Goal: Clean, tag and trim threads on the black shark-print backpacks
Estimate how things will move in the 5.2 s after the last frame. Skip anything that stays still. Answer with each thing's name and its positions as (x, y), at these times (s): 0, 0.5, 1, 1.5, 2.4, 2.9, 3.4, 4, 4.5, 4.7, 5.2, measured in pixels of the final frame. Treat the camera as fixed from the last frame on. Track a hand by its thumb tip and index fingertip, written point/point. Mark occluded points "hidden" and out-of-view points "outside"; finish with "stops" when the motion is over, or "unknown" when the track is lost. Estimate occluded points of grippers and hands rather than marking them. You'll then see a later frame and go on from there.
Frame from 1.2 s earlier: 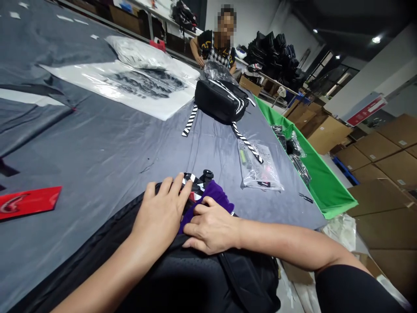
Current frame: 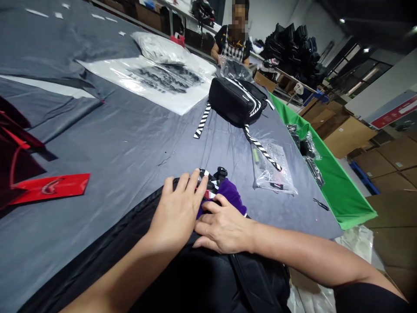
black backpack: (182, 274) (186, 267) (187, 264) (191, 259) (187, 260) (186, 265) (183, 274) (185, 265) (167, 290) outside outside
purple cloth: (227, 197) (227, 195) (227, 193) (226, 196) (225, 191) (223, 193) (221, 197) (219, 197) (228, 206) (221, 247) (204, 223)
left hand: (192, 199)/(205, 177) (191, 200)/(204, 177) (193, 197)/(205, 177) (193, 199)/(204, 178) (197, 197)/(206, 176) (198, 197)/(206, 176) (197, 199)/(206, 177) (195, 192)/(203, 173) (174, 237)/(199, 176) outside/(167, 208) (113, 256)/(160, 194)
right hand: (192, 250)/(205, 232) (194, 248)/(208, 230) (194, 250)/(203, 228) (191, 250)/(202, 230) (207, 241)/(199, 227) (201, 236)/(203, 228) (212, 230)/(205, 222) (198, 231)/(201, 224) (188, 260)/(193, 249) outside (163, 286)/(170, 273)

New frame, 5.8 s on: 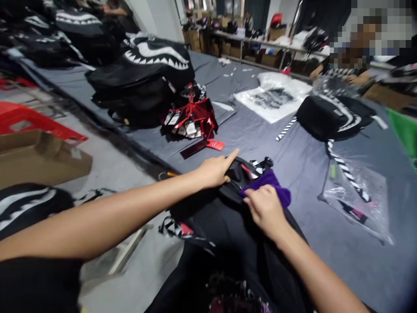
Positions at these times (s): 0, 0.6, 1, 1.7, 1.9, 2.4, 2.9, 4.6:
black backpack: (231, 222) (229, 217) (231, 215) (235, 210) (233, 214) (230, 212) (228, 212) (228, 207)
purple cloth: (269, 186) (259, 167) (261, 168) (263, 169) (247, 176) (248, 173) (249, 174) (265, 170)
left hand: (227, 180)/(237, 152) (230, 179)/(240, 151) (228, 177)/(242, 152) (228, 173)/(242, 152) stops
right hand: (250, 199)/(247, 196) (231, 179)/(241, 156) (235, 176)/(242, 157) (257, 170)/(255, 161) (230, 189)/(229, 179) (228, 195)/(232, 184) (225, 194)/(231, 184) (272, 164)/(260, 164)

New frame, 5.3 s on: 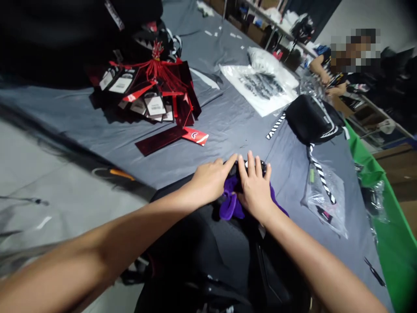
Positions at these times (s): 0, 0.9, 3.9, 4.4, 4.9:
black backpack: (225, 239) (213, 230) (247, 247) (234, 247) (232, 242)
purple cloth: (236, 197) (236, 197) (320, 234) stops
left hand: (220, 180)/(234, 157) (220, 182)/(234, 160) (230, 191)/(242, 161) (235, 192)/(244, 165) (229, 187)/(239, 159)

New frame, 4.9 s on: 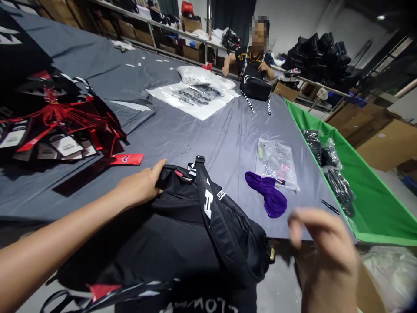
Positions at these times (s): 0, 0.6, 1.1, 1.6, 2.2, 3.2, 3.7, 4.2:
black backpack: (179, 235) (184, 228) (175, 227) (171, 230) (169, 228) (163, 231) stops
purple cloth: (268, 193) (261, 184) (263, 190) (279, 198) (251, 191) (250, 186) (247, 194) (244, 202)
left hand: (159, 188)/(163, 160) (155, 189)/(160, 157) (152, 187)/(162, 159) stops
right hand: (279, 204)/(280, 190) (255, 191)/(259, 185) (265, 186)/(267, 189) (285, 186)/(272, 188) (245, 185)/(250, 191) (252, 181)/(251, 182) unknown

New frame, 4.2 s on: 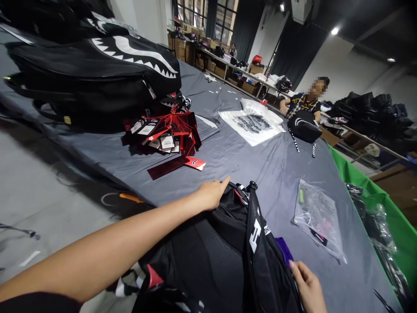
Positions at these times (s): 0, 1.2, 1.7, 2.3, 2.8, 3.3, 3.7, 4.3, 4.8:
black backpack: (218, 252) (214, 256) (214, 254) (215, 249) (215, 246) (214, 245) (220, 245) (245, 278) (219, 255)
purple cloth: (284, 251) (245, 205) (242, 206) (272, 173) (264, 182) stops
small black and pink card: hidden hidden hidden hidden hidden hidden hidden (322, 239) (257, 247)
left hand: (217, 202)/(229, 178) (219, 198)/(228, 178) (218, 200)/(229, 178) (220, 199)/(227, 179) (219, 201)/(224, 179) (219, 198)/(223, 177) (223, 200)/(226, 179) (257, 221)/(255, 200) (255, 250)/(258, 251)
right hand: (293, 264)/(293, 274) (212, 219)/(218, 214) (213, 222)/(222, 217) (296, 179)/(297, 176) (319, 238)/(316, 230) unknown

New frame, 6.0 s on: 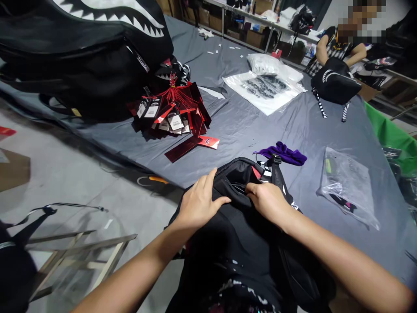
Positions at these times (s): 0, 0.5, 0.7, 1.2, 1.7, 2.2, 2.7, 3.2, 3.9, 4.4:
black backpack: (238, 230) (237, 222) (237, 223) (241, 211) (243, 212) (247, 213) (246, 210) (246, 211) (255, 231) hidden
left hand: (227, 195)/(215, 169) (225, 192)/(218, 173) (225, 191)/(219, 173) (223, 190)/(220, 173) (226, 191)/(220, 173) (228, 190)/(218, 172) (229, 191)/(219, 173) (238, 184)/(219, 177) (235, 191)/(219, 177) unknown
right hand: (251, 193)/(249, 196) (249, 192)/(246, 195) (247, 192)/(244, 194) (235, 183)/(229, 183) (270, 203)/(264, 203) (268, 203)/(268, 202) (269, 204)/(267, 204) (292, 213)/(282, 197) (262, 250)/(267, 223) outside

